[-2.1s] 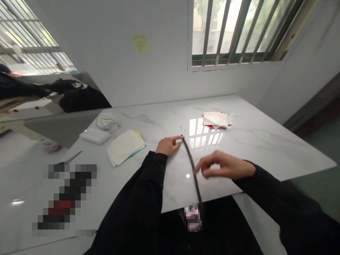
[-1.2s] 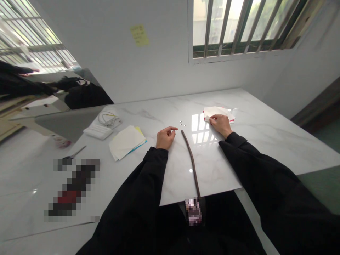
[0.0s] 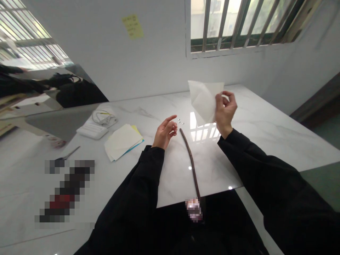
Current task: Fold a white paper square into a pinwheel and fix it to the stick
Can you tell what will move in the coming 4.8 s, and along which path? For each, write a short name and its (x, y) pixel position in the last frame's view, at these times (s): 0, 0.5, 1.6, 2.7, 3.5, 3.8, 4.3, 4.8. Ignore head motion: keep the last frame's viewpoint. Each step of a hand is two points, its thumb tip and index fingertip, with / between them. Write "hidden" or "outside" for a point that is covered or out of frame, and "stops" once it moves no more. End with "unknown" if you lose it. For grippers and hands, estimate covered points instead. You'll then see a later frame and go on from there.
white paper square: (205, 100) (183, 125) (181, 127) (185, 127) (185, 130) stops
left hand: (175, 123)/(177, 118) (180, 126)/(179, 125) (181, 128)/(179, 126) (180, 128)/(176, 131) (183, 129)/(180, 130) stops
right hand: (220, 94)/(220, 93) (191, 122)/(195, 122) (189, 124)/(187, 126) (187, 128)/(185, 126) (186, 131)/(185, 130) (186, 130)/(185, 130) (185, 131)/(184, 131) (185, 131)/(186, 134)

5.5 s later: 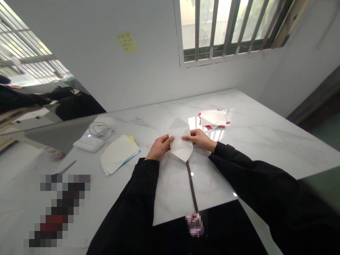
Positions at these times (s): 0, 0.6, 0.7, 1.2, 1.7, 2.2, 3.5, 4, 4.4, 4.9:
white paper square: (181, 140) (180, 141) (180, 141) (181, 141) (184, 138) (185, 136) (185, 136) (187, 136) (187, 135) (187, 132)
left hand: (176, 137)/(177, 137) (179, 138)/(178, 138) (179, 138)/(178, 138) (181, 139)/(179, 138) (178, 137)/(175, 142) (180, 140)/(178, 143) (176, 137)/(173, 130) (182, 142)/(178, 137) (183, 143)/(180, 141) (183, 141)/(179, 142)
right hand: (182, 138)/(182, 139) (181, 140)/(182, 141) (181, 140)/(182, 142) (181, 141)/(183, 143) (183, 137)/(184, 138) (185, 134)/(186, 135) (185, 134)/(185, 135) (187, 132)/(186, 132) stops

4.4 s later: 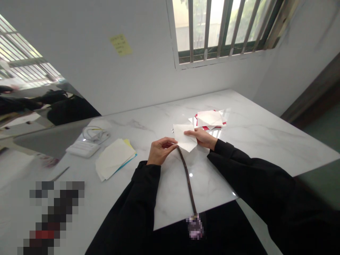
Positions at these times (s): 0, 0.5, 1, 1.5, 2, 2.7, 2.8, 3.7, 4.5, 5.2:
white paper square: (184, 137) (184, 134) (184, 132) (185, 133) (185, 132) (184, 133) (184, 135) (183, 131) (178, 135) (168, 133)
left hand: (180, 145)/(177, 143) (180, 143)/(176, 144) (182, 145)/(178, 143) (182, 145)/(176, 143) (180, 143)/(175, 143) (183, 145)/(178, 141) (185, 147)/(180, 142) (183, 142)/(180, 142) (182, 142)/(176, 134) (173, 137)/(172, 137)
right hand: (184, 133)/(183, 134) (184, 134)/(183, 135) (184, 133)/(184, 134) (184, 133)/(183, 134) (184, 133)/(184, 134) (184, 133)/(183, 135) (183, 134)/(183, 135) (182, 136)/(182, 137) (181, 135)/(182, 141) (180, 140)/(183, 144)

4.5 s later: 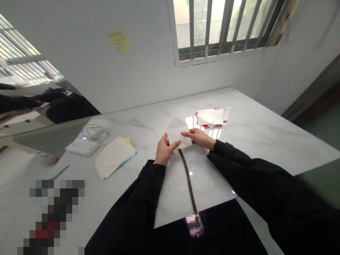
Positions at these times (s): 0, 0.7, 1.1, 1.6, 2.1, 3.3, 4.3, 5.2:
white paper square: (178, 134) (168, 132) (168, 132) (174, 134) (180, 124) (179, 126) (176, 134) (176, 142)
left hand: (182, 141)/(176, 132) (173, 135)/(172, 135) (173, 135)/(171, 134) (179, 138)/(178, 138) (178, 138)/(176, 140) (179, 137)/(178, 144) (177, 138)/(174, 134) (177, 140)/(168, 128)
right hand: (181, 133)/(182, 140) (180, 139)/(183, 142) (180, 139)/(184, 142) (179, 140)/(179, 141) (184, 130)/(185, 132) (182, 133)/(181, 134) (181, 139)/(182, 141) (179, 142)/(180, 144)

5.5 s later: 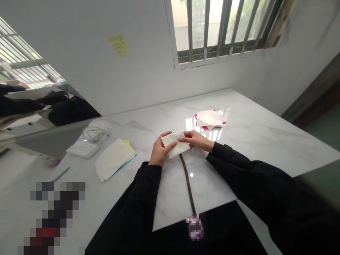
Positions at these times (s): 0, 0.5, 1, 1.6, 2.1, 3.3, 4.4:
white paper square: (176, 144) (176, 143) (175, 142) (177, 141) (178, 138) (177, 140) (157, 132)
left hand: (177, 142)/(171, 132) (178, 143)/(172, 133) (176, 142)/(171, 133) (178, 142)/(174, 135) (175, 139)/(172, 138) (178, 141)/(174, 136) (158, 135)/(149, 130)
right hand: (178, 140)/(178, 142) (181, 135)/(182, 138) (182, 133)/(185, 139) (179, 138)/(179, 139) (180, 137)/(181, 138) (177, 142)/(180, 145) (178, 134)/(177, 135)

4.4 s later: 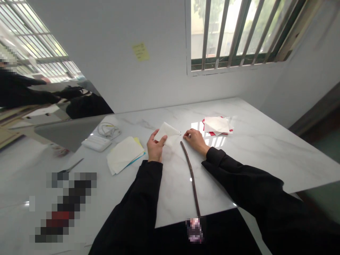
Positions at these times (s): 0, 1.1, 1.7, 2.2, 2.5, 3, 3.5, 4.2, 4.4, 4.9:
white paper square: (166, 132) (179, 143) (183, 147) (183, 148) (183, 147) (183, 144) (184, 144) (184, 144) (184, 144) (187, 141)
small silver pin: (184, 136) (194, 137) (188, 144) (185, 146) (185, 146) hidden hidden hidden hidden hidden
left hand: (167, 135)/(158, 129) (179, 143)/(175, 135) (185, 147)/(181, 145) (185, 147)/(182, 145) (186, 147)/(182, 145) (186, 143)/(184, 139) (186, 143)/(184, 141) (186, 144)/(184, 142) (186, 143)/(184, 142) (181, 138)/(181, 140)
right hand: (184, 136)/(184, 137) (195, 136)/(194, 134) (189, 145)/(189, 145) (186, 146)/(186, 147) (186, 146)/(186, 147) (185, 143)/(186, 140) (185, 143)/(185, 135) (185, 143)/(186, 141) (185, 143)/(185, 140) (188, 141)/(186, 138)

